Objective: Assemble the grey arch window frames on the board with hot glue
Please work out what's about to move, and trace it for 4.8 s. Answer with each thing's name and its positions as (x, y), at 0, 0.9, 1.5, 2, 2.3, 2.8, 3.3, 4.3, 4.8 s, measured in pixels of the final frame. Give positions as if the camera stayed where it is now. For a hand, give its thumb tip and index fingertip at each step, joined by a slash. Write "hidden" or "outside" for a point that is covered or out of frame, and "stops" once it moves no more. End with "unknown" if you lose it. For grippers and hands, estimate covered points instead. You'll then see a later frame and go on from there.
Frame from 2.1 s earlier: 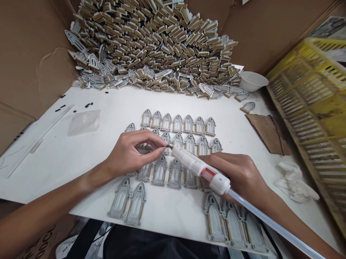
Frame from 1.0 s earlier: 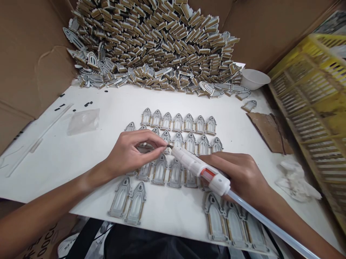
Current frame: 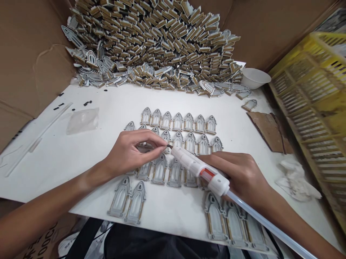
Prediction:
left hand: (165, 147)/(168, 146) (165, 148)/(171, 149) (165, 148)/(173, 148) (165, 149)/(172, 148) (165, 149)/(172, 147) (165, 147)/(172, 146) (166, 148)/(174, 146) (165, 150)/(174, 148) (166, 151)/(174, 150)

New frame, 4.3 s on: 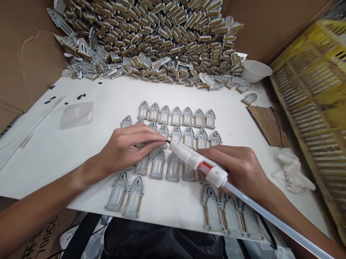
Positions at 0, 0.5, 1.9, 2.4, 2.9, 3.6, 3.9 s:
white hot glue gun: (198, 162) (198, 161) hidden (228, 128) (220, 128) (221, 145) (217, 146)
small black plastic piece: (167, 141) (167, 142) hidden hidden hidden (162, 131) (160, 132)
left hand: (163, 145)/(172, 142) (163, 146)/(172, 144) (145, 126)/(148, 123) (150, 126)/(150, 123) (148, 118)/(146, 115) (157, 133)/(156, 129) (157, 133)/(157, 130)

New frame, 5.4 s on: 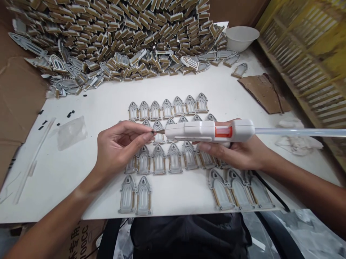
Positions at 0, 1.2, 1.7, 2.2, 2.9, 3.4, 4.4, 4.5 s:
white hot glue gun: (209, 132) (213, 131) (212, 132) (212, 132) (210, 132) (210, 133) (200, 146) (199, 146)
right hand: (197, 148)/(199, 152) (198, 148)/(201, 152) (197, 150)/(201, 152) (198, 148)/(207, 154) (197, 148)/(206, 154) (197, 148)/(215, 154) (201, 148)/(202, 150) (201, 149)/(201, 150)

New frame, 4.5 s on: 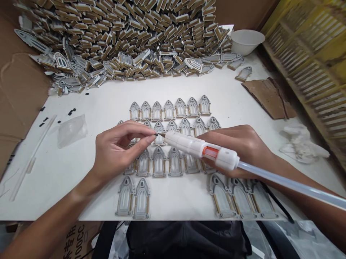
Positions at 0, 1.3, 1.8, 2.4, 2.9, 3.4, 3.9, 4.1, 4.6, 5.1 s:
white hot glue gun: (201, 149) (197, 157) stops
small black plastic piece: (156, 134) (158, 140) stops
left hand: (153, 138)/(157, 135) (156, 144)/(158, 138) stops

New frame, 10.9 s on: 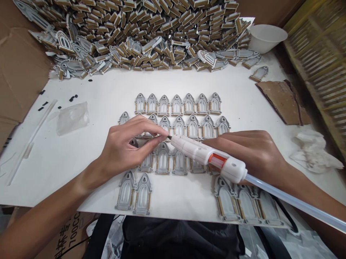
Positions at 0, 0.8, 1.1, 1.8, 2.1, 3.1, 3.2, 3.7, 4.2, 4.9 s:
small black plastic piece: (169, 137) (169, 136) (168, 135) (168, 135) (168, 135) (168, 136) (169, 136) (160, 127) stops
left hand: (162, 139)/(170, 136) (162, 138)/(170, 135) (162, 139)/(169, 133) (161, 139)/(171, 132) (162, 138)/(172, 133) (162, 139)/(169, 137) (163, 139)/(168, 136) (160, 130)/(156, 125) (161, 130)/(153, 125) (161, 130)/(153, 124)

